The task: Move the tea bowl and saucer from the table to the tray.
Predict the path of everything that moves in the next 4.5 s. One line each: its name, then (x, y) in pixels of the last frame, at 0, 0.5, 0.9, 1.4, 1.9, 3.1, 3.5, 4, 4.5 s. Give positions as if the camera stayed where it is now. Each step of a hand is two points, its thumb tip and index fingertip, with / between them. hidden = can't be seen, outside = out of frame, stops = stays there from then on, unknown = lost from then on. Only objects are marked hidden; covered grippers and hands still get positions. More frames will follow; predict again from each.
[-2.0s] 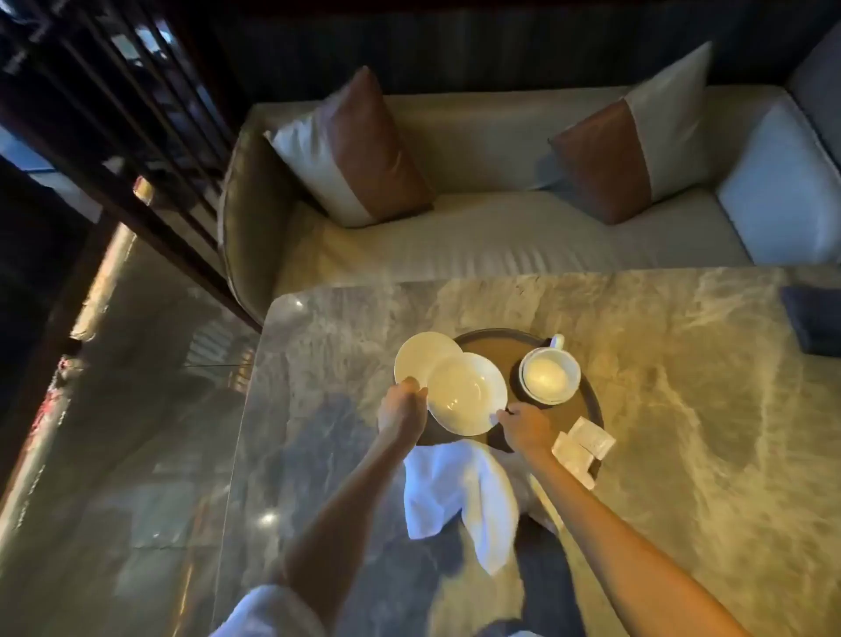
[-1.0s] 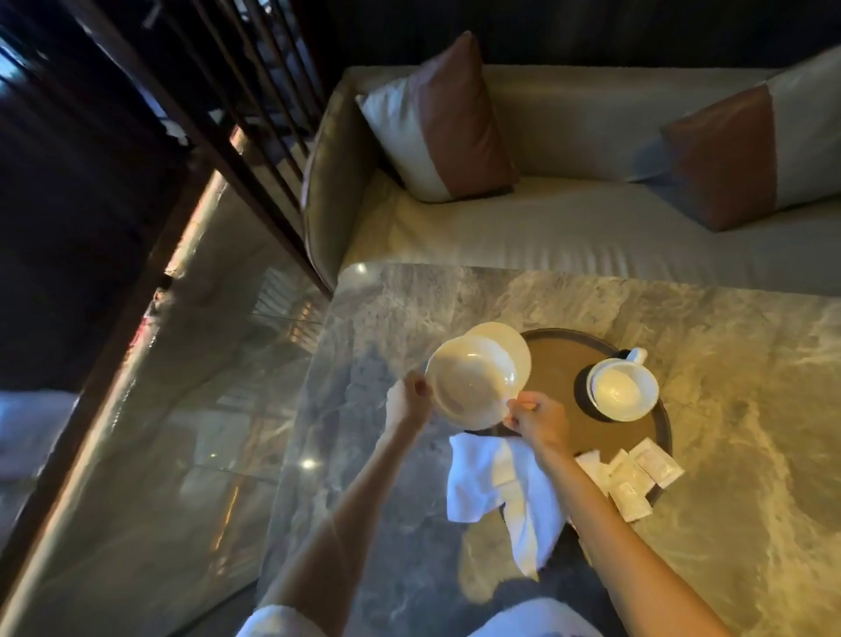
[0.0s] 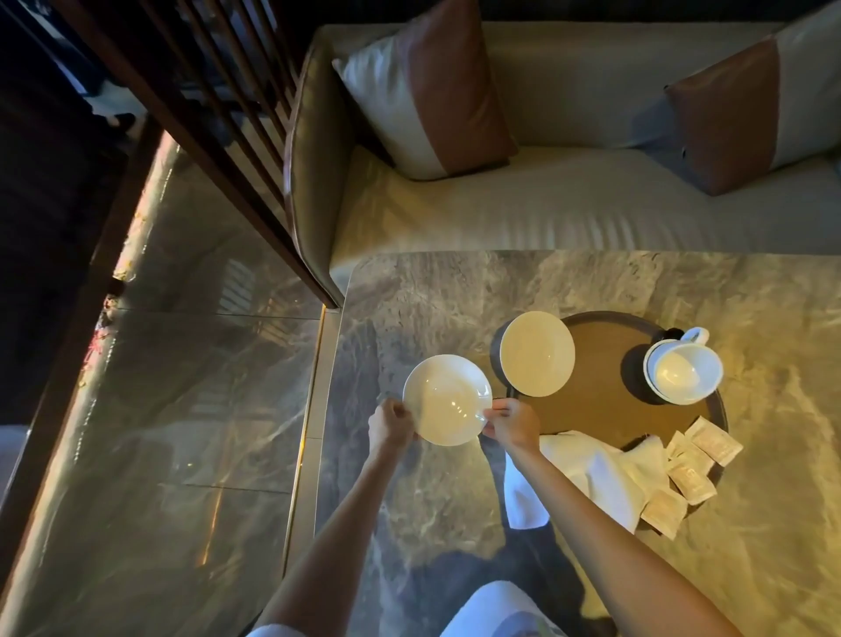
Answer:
white saucer: (537, 353) (537, 353) (541, 352) (497, 387) (448, 512) stops
white cup with white handle: (687, 372) (687, 372) (687, 372) (687, 372) (687, 372) (687, 372) (687, 372) (685, 372) (616, 354)
left hand: (405, 418)/(411, 417) (484, 344)/(483, 355) (502, 354)/(502, 358) (451, 409)/(456, 412) (409, 535)/(412, 539) (410, 486)/(404, 490) (619, 364)/(604, 364) (667, 362)/(658, 351) (587, 345)/(577, 342)
right hand: (487, 412)/(486, 408) (576, 377)/(574, 377) (568, 380)/(569, 376) (541, 402)/(539, 396) (498, 518)/(495, 509) (560, 494)/(550, 505) (721, 382)/(725, 375) (709, 372)/(699, 367) (646, 343)/(637, 334)

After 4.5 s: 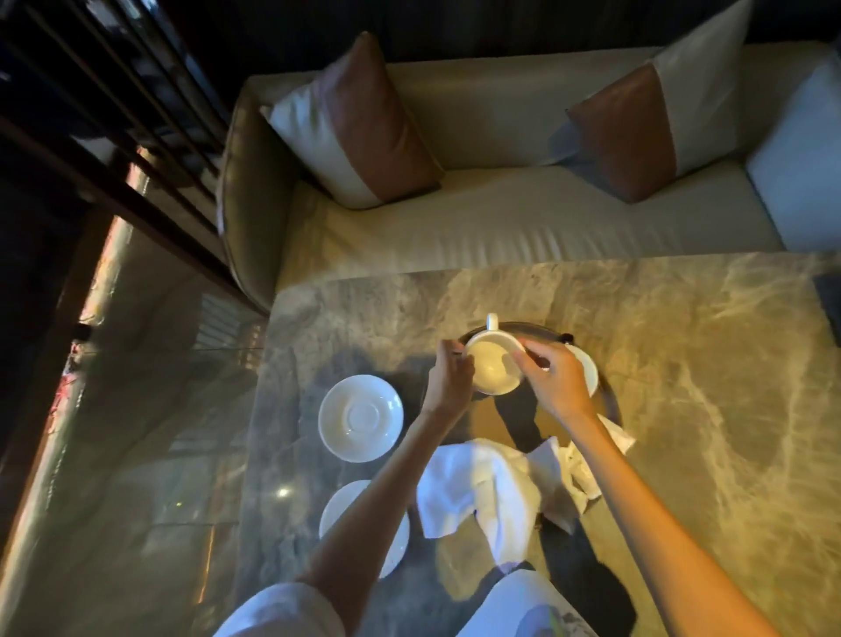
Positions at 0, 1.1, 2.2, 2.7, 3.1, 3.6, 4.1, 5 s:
white cup with white handle: (493, 363) (362, 533) stops
cup with black handle: (582, 370) (582, 370) (582, 370) (582, 370) (582, 370) (567, 373) (470, 343) (357, 421)
left hand: (467, 357)/(460, 355) (340, 536)/(343, 513) (334, 548)/(345, 525) (331, 487)/(328, 474) (486, 365)/(488, 358) (549, 377)/(540, 367) (446, 353)/(448, 338) (336, 438)/(335, 421)
right hand: (515, 351)/(512, 343) (380, 531)/(384, 509) (375, 532)/(371, 526) (432, 509)/(427, 506) (586, 376)/(592, 374) (583, 382)/(579, 368) (489, 347)/(486, 328) (377, 419)/(380, 402)

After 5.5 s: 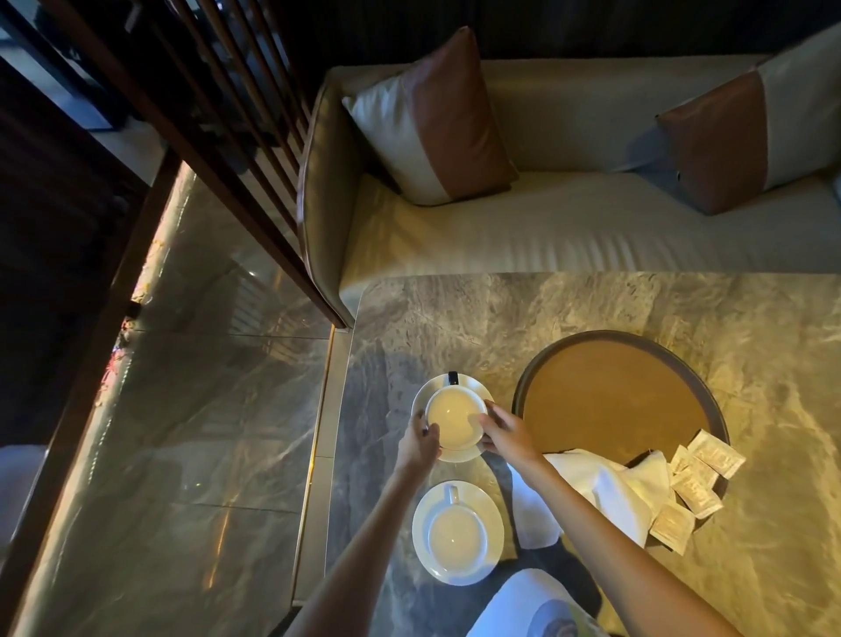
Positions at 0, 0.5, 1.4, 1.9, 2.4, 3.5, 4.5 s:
white saucer: (453, 418) (453, 418) (455, 416) (542, 391) (566, 407) stops
cup with black handle: (456, 416) (456, 417) (456, 414) (547, 389) (575, 404) stops
left hand: (434, 425)/(428, 410) (430, 427)/(429, 413) (430, 420)/(430, 426) (520, 395)/(521, 401) (552, 416)/(553, 423) (558, 411)/(552, 425) (441, 509)/(410, 497)
right hand: (478, 417)/(475, 409) (482, 421)/(473, 421) (487, 413)/(487, 418) (584, 382)/(576, 380) (606, 395)/(598, 393) (605, 400)/(600, 394) (490, 519)/(495, 488)

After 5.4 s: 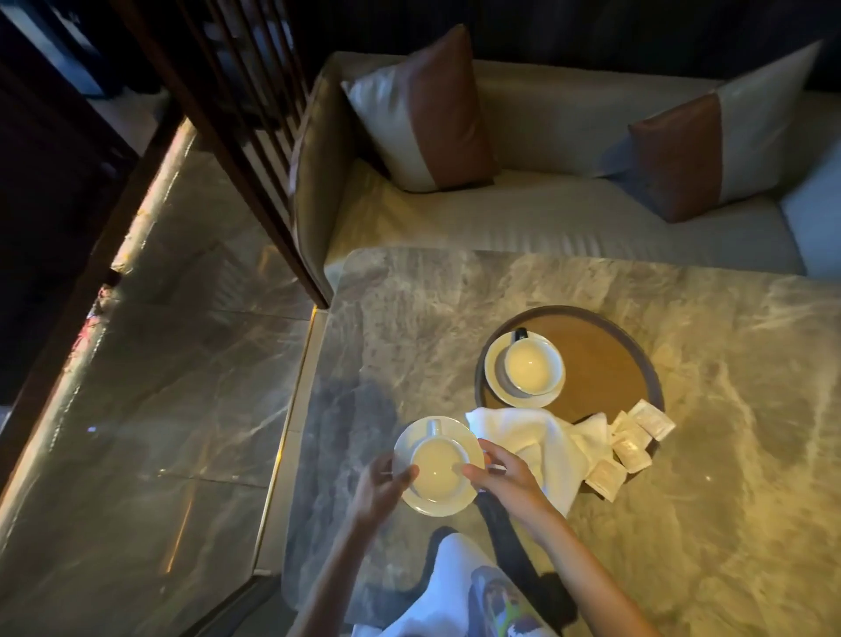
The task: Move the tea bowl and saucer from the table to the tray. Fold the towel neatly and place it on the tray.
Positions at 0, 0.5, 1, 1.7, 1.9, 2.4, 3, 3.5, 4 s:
white saucer: (438, 466) (610, 391) (603, 368) (599, 371) stops
white cup with white handle: (438, 468) (617, 389) (610, 363) (605, 365) stops
left hand: (421, 466)/(411, 478) (609, 387)/(596, 397) (611, 354)/(583, 354) (605, 364)/(583, 369) (607, 371)/(587, 374) (608, 366)/(595, 369) (612, 368)/(604, 375) (535, 468)/(543, 464) (568, 466)/(571, 472)
right hand: (459, 464)/(467, 442) (651, 390)/(640, 371) (638, 359)/(637, 349) (635, 359)/(650, 351) (637, 369)/(633, 371) (636, 377)/(629, 380) (645, 376)/(639, 377) (602, 457)/(598, 449) (574, 481)/(572, 472)

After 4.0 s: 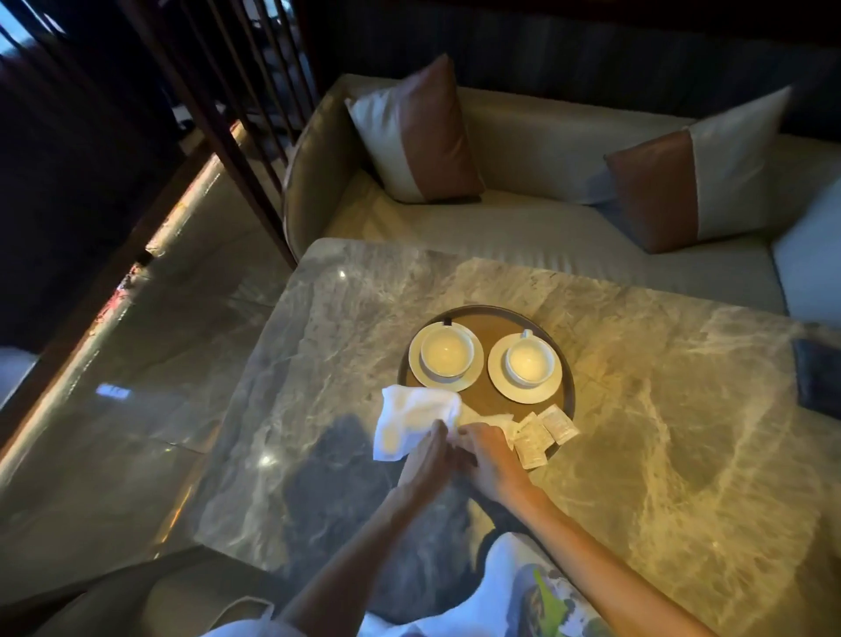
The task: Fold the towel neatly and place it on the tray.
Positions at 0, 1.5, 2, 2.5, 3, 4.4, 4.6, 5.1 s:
white towel: (420, 420) (686, 330) (700, 334) (699, 449) (786, 427) (676, 341) (684, 308) (652, 264)
left hand: (447, 438)/(448, 443) (499, 152)/(516, 202) outside outside outside outside outside outside
right hand: (450, 452)/(454, 446) outside outside outside outside outside outside outside

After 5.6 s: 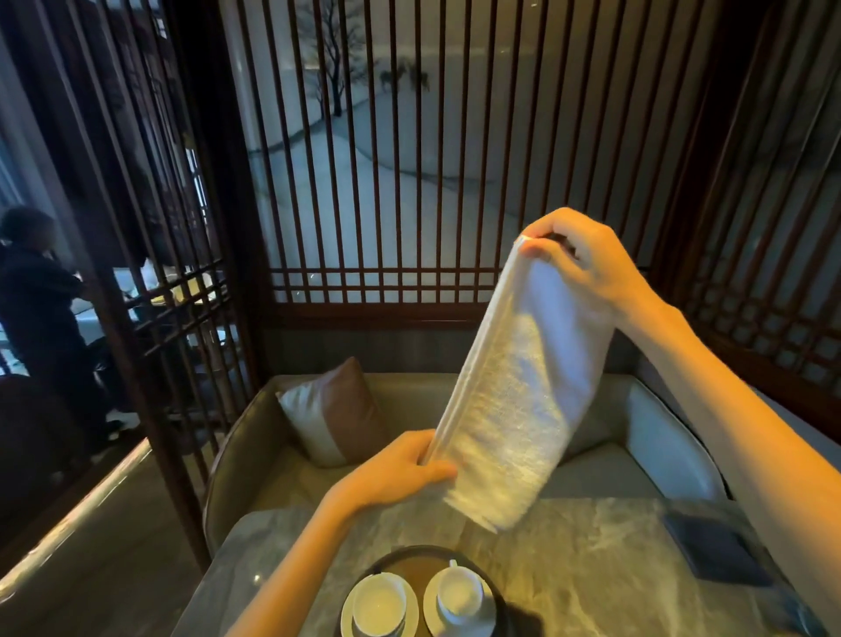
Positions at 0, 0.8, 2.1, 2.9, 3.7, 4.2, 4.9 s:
white towel: (523, 387) (484, 411) (488, 491) (474, 507) (488, 464) (470, 495) (491, 501)
left hand: (457, 465)/(468, 450) (375, 377)/(387, 391) (473, 411)/(484, 435) (485, 446)/(496, 442) (444, 411)/(457, 403) (424, 442)/(431, 447) (455, 497)/(453, 475)
right hand: (525, 244)/(521, 242) (582, 332)/(597, 361) (472, 423)/(483, 414) (462, 430)/(478, 423) (506, 366)/(512, 375) (508, 460)/(493, 466) (527, 501)/(512, 473)

